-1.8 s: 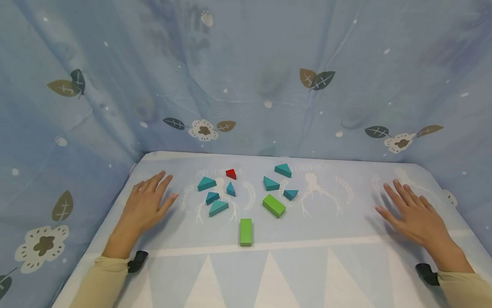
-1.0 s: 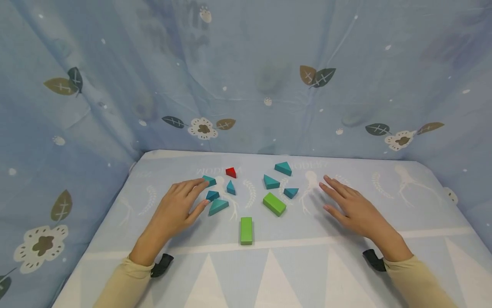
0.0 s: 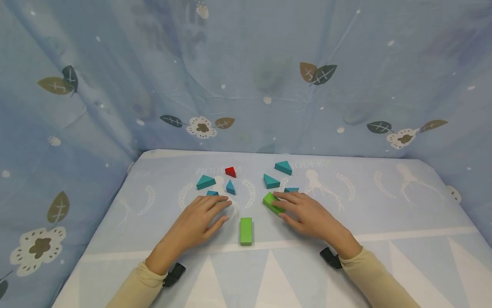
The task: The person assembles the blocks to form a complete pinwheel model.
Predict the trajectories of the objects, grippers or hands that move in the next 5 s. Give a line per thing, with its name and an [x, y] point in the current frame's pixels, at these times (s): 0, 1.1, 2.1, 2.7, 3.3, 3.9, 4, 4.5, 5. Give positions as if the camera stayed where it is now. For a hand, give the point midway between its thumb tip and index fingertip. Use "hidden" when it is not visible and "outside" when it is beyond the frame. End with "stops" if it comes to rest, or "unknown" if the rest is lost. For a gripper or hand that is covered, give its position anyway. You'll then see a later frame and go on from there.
green rectangular block: [273, 203] [273, 203] [272, 203] [266, 203] [266, 203] [261, 202] [261, 203] [259, 203] [254, 204]
left hand: [228, 212] [240, 232] [242, 237] stops
right hand: [274, 210] [273, 213] [271, 212] [264, 209] [264, 208] [261, 211] [261, 210] [260, 210] [257, 213]

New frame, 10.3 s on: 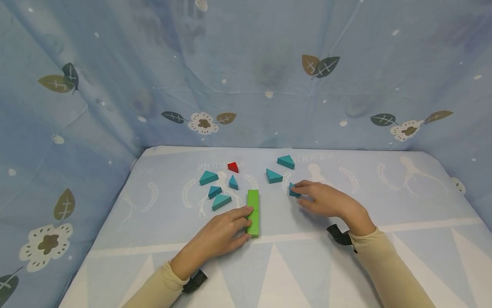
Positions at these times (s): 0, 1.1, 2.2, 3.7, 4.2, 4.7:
small blue triangular block: [294, 190] [276, 189] [260, 184] [252, 184] stops
right hand: [293, 196] [280, 197] [263, 191] [253, 193] stops

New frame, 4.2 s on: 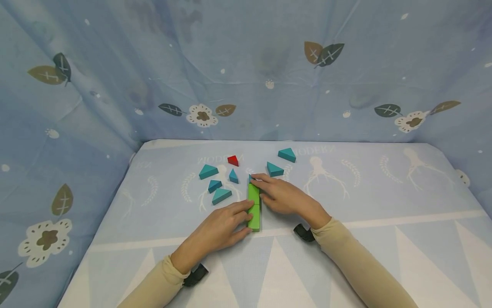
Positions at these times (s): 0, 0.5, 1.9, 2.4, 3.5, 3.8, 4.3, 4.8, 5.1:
large teal triangular block: [274, 169] [274, 169] [264, 172] [261, 175] stops
right hand: [254, 188] [253, 189] [262, 182] [261, 182] [259, 184] stops

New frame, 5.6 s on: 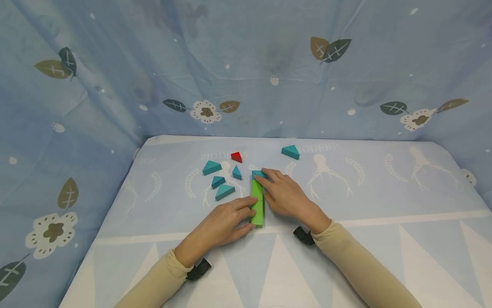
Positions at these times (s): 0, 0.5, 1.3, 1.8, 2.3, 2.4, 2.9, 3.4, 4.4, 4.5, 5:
right hand: [258, 183] [257, 183] [235, 179] [239, 177] [235, 179] [236, 178] [240, 175] [240, 176] [249, 174] [250, 175] [255, 185]

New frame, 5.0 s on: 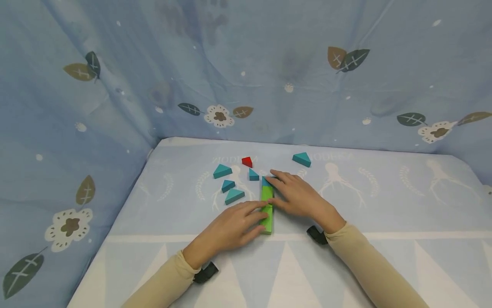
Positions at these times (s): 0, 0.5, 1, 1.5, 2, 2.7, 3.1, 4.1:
small blue triangular block: [253, 175] [253, 175] [255, 176] [257, 175] [263, 173] [263, 172] [265, 172] [269, 171]
left hand: [263, 223] [246, 177] [251, 176] [253, 175] [256, 173] [257, 172] [259, 173] [263, 175]
right hand: [265, 190] [265, 204] [265, 206] [266, 210] [265, 211] [270, 190] [269, 189] unknown

